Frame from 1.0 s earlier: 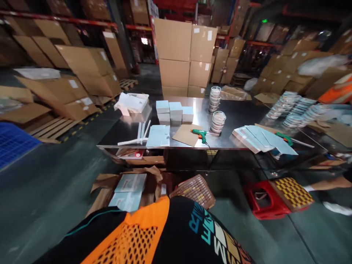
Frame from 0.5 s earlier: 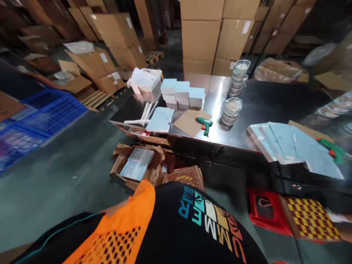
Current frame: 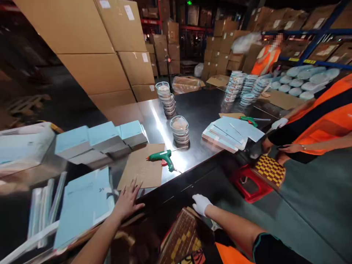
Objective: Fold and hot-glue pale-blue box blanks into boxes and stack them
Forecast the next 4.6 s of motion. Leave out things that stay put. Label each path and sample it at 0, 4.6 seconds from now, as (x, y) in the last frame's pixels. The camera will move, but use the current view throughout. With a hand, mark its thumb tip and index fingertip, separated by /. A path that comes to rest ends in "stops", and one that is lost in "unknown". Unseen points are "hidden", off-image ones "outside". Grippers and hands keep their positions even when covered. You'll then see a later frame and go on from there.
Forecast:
left hand: (142, 202)/(142, 184) outside

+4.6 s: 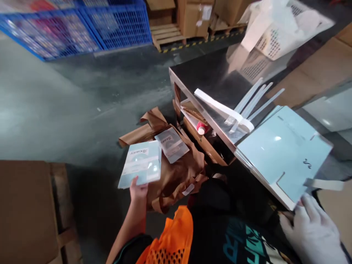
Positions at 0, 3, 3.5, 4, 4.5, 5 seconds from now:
thick bundle of pale-blue box blanks: (141, 164) (219, 77) stops
smaller bundle of pale-blue box blanks: (172, 144) (173, 139) (176, 141) (179, 144) (148, 166) (286, 42)
left hand: (140, 174)/(140, 171) (175, 147)/(173, 148) unknown

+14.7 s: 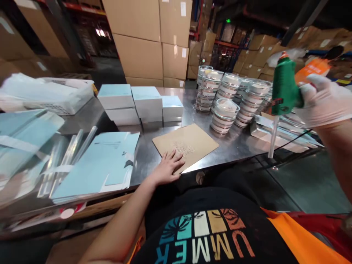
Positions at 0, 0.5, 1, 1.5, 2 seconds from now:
green hot glue gun: (285, 87) (209, 128) (194, 144) (191, 144) (191, 145)
left hand: (178, 175)/(185, 162) (180, 173)/(187, 162) (175, 176)/(187, 162) (176, 170)/(179, 154) (169, 171)/(167, 153)
right hand: (290, 95)/(296, 84) (209, 129)/(207, 134) (203, 139)/(203, 144) (207, 144)/(205, 147) unknown

